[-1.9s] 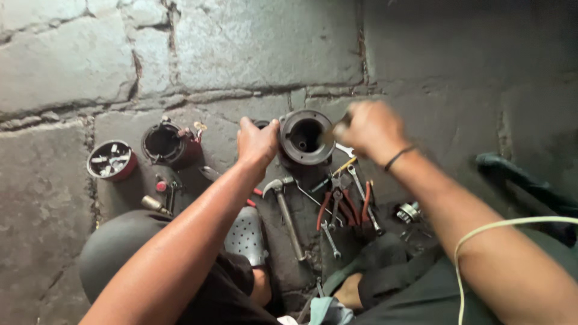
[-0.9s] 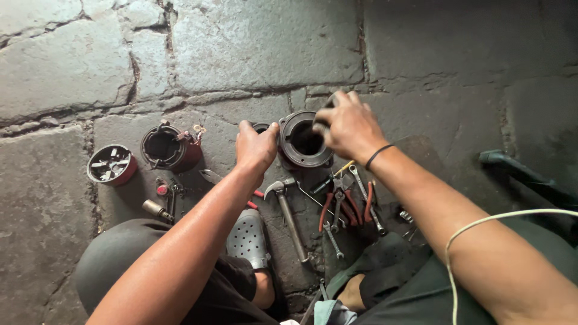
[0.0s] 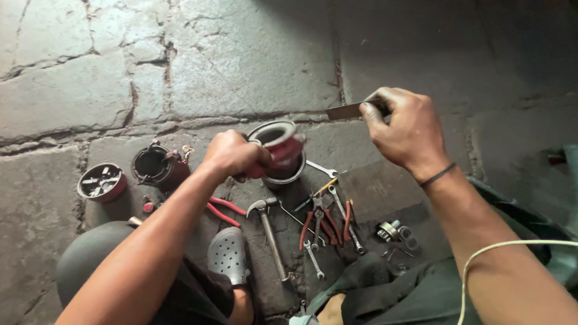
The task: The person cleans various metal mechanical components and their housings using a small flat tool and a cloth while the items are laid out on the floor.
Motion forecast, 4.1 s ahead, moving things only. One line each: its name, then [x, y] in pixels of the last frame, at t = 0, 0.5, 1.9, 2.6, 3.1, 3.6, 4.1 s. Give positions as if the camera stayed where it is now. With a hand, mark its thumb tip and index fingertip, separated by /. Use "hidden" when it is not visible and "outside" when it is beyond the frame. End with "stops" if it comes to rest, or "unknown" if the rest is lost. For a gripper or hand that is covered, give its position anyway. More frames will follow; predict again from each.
small flat metal scraper blade: [347, 111] [332, 129] [344, 113] [332, 128] [327, 131] [328, 126] [323, 159]
left hand: [267, 159]/[258, 160] [272, 165]/[272, 172] [274, 145]/[277, 152] [268, 140]/[253, 138] [262, 143]/[264, 140] [273, 165]/[261, 128] [303, 178]/[252, 135]
right hand: [364, 106]/[369, 106] [344, 117]/[352, 117] [367, 108]/[366, 112] [347, 124]/[353, 122] [342, 126]/[347, 124] [348, 128]/[347, 123] [320, 165]/[322, 149]

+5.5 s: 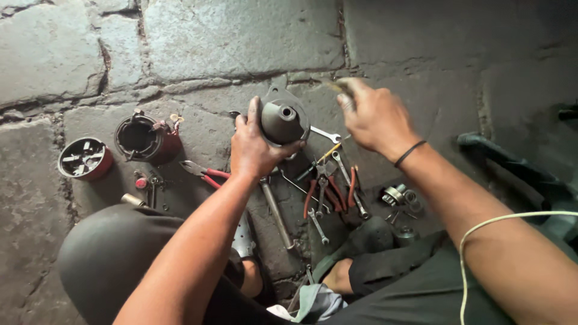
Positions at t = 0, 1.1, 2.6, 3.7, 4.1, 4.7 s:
red and grey metal starter motor nose housing: [282, 122] [283, 122] [301, 120] [300, 117] [296, 116] [289, 115]
small flat metal scraper blade: [332, 86] [340, 158] stops
small dark piece of abrasive cloth: hidden hidden [361, 153] [351, 111] [350, 111] [319, 92]
left hand: [300, 146]/[251, 96] [303, 146]/[251, 97] [301, 154]/[280, 140] [269, 113]/[294, 125] [243, 114]/[241, 132] [297, 143]/[261, 123]
right hand: [339, 99]/[340, 82] [324, 193]/[331, 203] [363, 165]/[359, 156] [359, 117]/[354, 102] [354, 109]/[354, 114] [309, 100]/[309, 92]

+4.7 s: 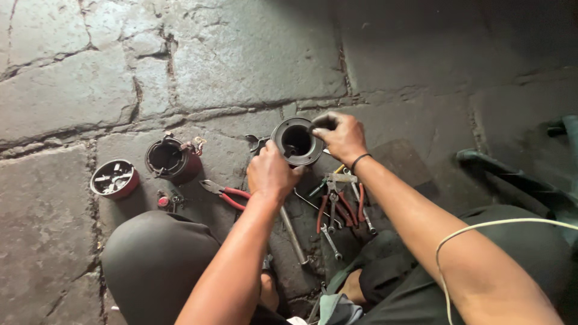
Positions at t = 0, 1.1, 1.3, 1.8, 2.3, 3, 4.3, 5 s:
small dark piece of abrasive cloth: [323, 124] [295, 127] [296, 127] [309, 127] [326, 128] [298, 125] [296, 135] [324, 122]
left hand: [305, 168]/[273, 150] [299, 167]/[273, 137] [301, 164]/[277, 138] [313, 165]/[284, 140] [305, 148]/[280, 145] [266, 138]/[268, 150] [271, 141]/[266, 150] [271, 141]/[268, 151]
right hand: [315, 131]/[315, 123] [287, 137]/[294, 132] [285, 136]/[294, 132] [437, 124]/[440, 113] [318, 121]/[319, 117] [290, 124]/[296, 120] [293, 135]/[296, 126] [318, 123]/[316, 124]

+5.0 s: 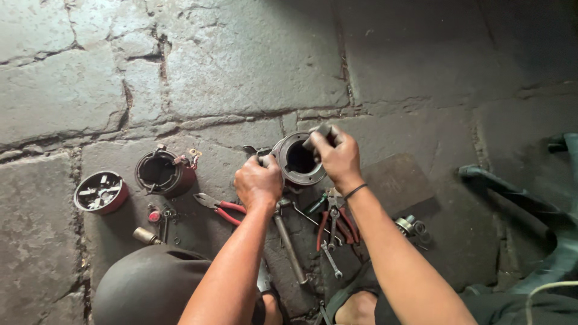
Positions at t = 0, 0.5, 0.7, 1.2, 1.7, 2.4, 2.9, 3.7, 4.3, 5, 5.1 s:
red and grey metal starter motor nose housing: [299, 160] [294, 157] [296, 157] [287, 158] [289, 159] [289, 159] [287, 154] [285, 158] [285, 157] [290, 155] [287, 159]
small dark piece of abrasive cloth: [322, 135] [317, 146] [322, 139] [294, 149] [298, 144] [297, 147] hidden hidden hidden hidden hidden
right hand: [315, 135]/[313, 136] [315, 135]/[312, 136] [310, 133]/[311, 131] [289, 148]/[289, 139] [295, 145]/[293, 136] [294, 147]/[292, 138] [284, 157]/[279, 147] [297, 146]/[289, 138] [293, 148]/[288, 138] [282, 163]/[278, 151] [290, 169]/[279, 156]

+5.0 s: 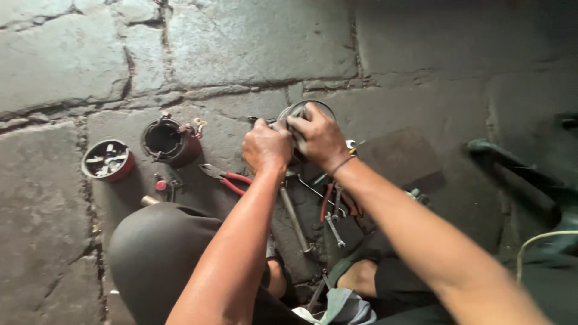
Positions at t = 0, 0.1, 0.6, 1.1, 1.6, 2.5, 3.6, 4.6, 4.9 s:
small dark piece of abrasive cloth: hidden hidden hidden hidden hidden hidden [346, 122] [324, 128] [315, 113]
right hand: [292, 131]/[288, 119] [300, 138]/[289, 124] [297, 125]/[288, 112] [298, 135]/[290, 125] [294, 121]/[291, 114] [298, 120]/[292, 115] [335, 118]/[332, 116] [311, 130]/[317, 121] [304, 117]/[308, 111]

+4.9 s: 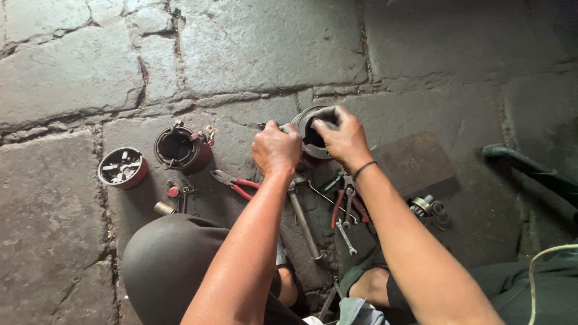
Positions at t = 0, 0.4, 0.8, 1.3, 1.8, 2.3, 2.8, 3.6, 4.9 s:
small dark piece of abrasive cloth: [325, 119] [318, 114] [312, 115] [312, 109] [318, 106] [319, 105] [315, 107] [321, 104] [312, 112]
right hand: [315, 123]/[318, 117] [306, 119]/[314, 116] [303, 124]/[310, 118] [302, 118]/[309, 112] [307, 112]/[314, 109] [309, 113]/[317, 109] [302, 114]/[312, 113] [310, 110]/[318, 107] [301, 122]/[308, 116]

